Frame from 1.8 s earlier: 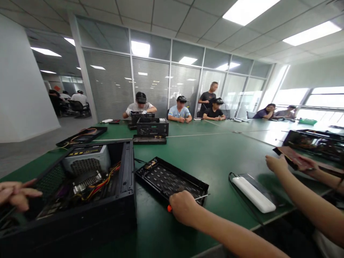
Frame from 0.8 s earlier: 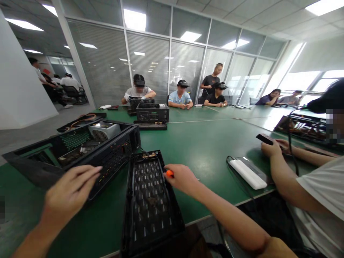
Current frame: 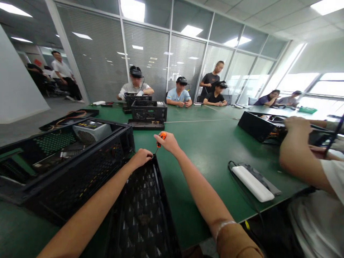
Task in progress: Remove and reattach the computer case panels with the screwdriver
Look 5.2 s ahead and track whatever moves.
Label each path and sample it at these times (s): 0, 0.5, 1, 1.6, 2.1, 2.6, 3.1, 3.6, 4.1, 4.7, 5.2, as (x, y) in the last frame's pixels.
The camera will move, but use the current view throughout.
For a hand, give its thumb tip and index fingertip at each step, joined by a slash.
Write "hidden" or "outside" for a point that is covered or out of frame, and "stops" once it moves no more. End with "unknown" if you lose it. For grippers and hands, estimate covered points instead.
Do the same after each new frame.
orange-handled screwdriver: (160, 141) (158, 143) (156, 143) (152, 145) (153, 143) (152, 143) (152, 144) (151, 144) (149, 144) stops
right hand: (155, 136)/(158, 142) (153, 137)/(156, 143) (151, 139)/(154, 145) (153, 137)/(150, 140) (148, 142)/(150, 137) (147, 142)/(152, 138) (147, 143)/(152, 139) (146, 145)/(151, 140) (146, 145)/(149, 143) (146, 146)/(151, 144) (146, 147)/(148, 145)

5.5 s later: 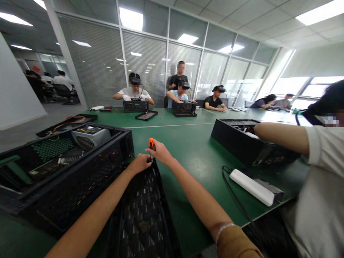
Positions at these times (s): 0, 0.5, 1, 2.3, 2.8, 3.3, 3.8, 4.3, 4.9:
orange-handled screwdriver: (151, 147) (147, 148) (153, 149) (172, 211) (149, 192) (133, 171) (131, 161) (141, 152) (132, 145)
black computer case with mesh vents: (71, 174) (71, 174) (71, 174) hidden hidden (127, 124) stops
black case front panel: (142, 211) (143, 212) (143, 212) (135, 217) (126, 189) (121, 167) (123, 156) (138, 147) (133, 141)
right hand: (145, 150)/(151, 148) (146, 153)/(148, 149) (148, 148)/(152, 148) (165, 225)/(160, 199) (137, 208)/(144, 186) (121, 180)/(133, 169) (126, 165)/(135, 157) (134, 155)/(141, 150) (127, 148)/(134, 144)

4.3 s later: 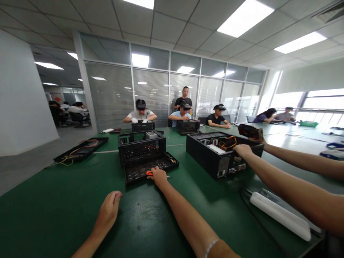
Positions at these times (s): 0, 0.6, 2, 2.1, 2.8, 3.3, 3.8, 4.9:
orange-handled screwdriver: (153, 174) (144, 167) (273, 244) (269, 229) (227, 161) (227, 165) (233, 172) (257, 252)
black case front panel: (150, 169) (145, 163) (164, 175) stops
black computer case with colorful cables: (220, 153) (220, 153) (210, 155) (211, 157) (209, 157) (206, 160) (205, 164) (149, 225)
left hand: (120, 195)/(122, 196) (122, 194)/(122, 198) (223, 154)/(217, 156) (221, 156)/(215, 158) (222, 165)/(214, 164) (224, 169)/(217, 170) (233, 180)/(224, 179) unknown
right hand: (147, 179)/(153, 173) (139, 170)/(145, 166) (263, 242)/(254, 231) (259, 226)/(251, 214) (221, 163)/(227, 154) (222, 167)/(226, 157) (227, 173)/(229, 162) (242, 248)/(239, 216)

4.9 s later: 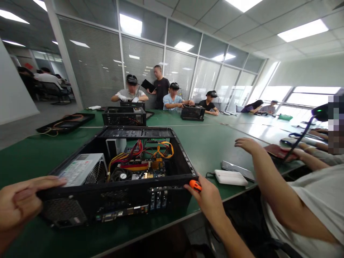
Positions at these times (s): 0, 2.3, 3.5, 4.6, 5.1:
orange-handled screwdriver: (197, 186) (164, 150) (141, 146) (155, 167) (157, 164)
black computer case with colorful cables: (126, 176) (60, 183) (50, 178) (51, 186) (51, 186)
right hand: (188, 184)/(192, 169) (157, 150)/(155, 151) (136, 149)/(138, 143) (157, 158)/(156, 163) (161, 157)/(160, 157)

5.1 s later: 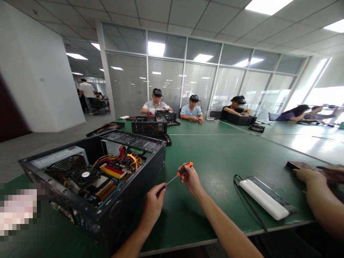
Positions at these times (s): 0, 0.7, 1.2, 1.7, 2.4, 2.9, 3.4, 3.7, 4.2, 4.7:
orange-handled screwdriver: (181, 173) (184, 174) (182, 174) (180, 175) (154, 165) (167, 154) (181, 149) (186, 147) (184, 155) (186, 151)
black computer case with colorful cables: (101, 179) (101, 179) (101, 179) (101, 179) (103, 177) (115, 167) (133, 160) (142, 155) (147, 147) (149, 145)
left hand: (166, 189)/(167, 184) (165, 192)/(169, 188) (163, 204)/(168, 200) (62, 245)/(61, 244) (83, 205)/(85, 206) (124, 181)/(126, 181) (151, 168)/(154, 168) (159, 161)/(162, 160) (172, 148)/(175, 147) (132, 142)/(134, 141)
right hand: (186, 166)/(184, 167) (185, 166)/(184, 168) (182, 168)/(182, 171) (173, 174)/(171, 168) (145, 174)/(144, 161) (161, 160)/(159, 151) (176, 153)/(173, 146) (181, 151)/(179, 144) (180, 157)/(179, 153) (181, 152)/(181, 145)

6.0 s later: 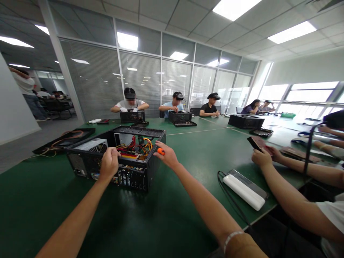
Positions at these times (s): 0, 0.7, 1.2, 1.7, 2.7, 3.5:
orange-handled screwdriver: (161, 152) (163, 144) (153, 189) (113, 211) (148, 149) (158, 171)
black computer case with colorful cables: (119, 156) (108, 171) (80, 192) (114, 166) (120, 157) (130, 148)
left hand: (122, 152)/(119, 146) (52, 164)/(60, 166) unknown
right hand: (155, 155)/(155, 145) (157, 143)/(159, 147) (146, 193)/(146, 175) (113, 217)/(118, 185) (145, 152)/(145, 146) (158, 172)/(156, 165)

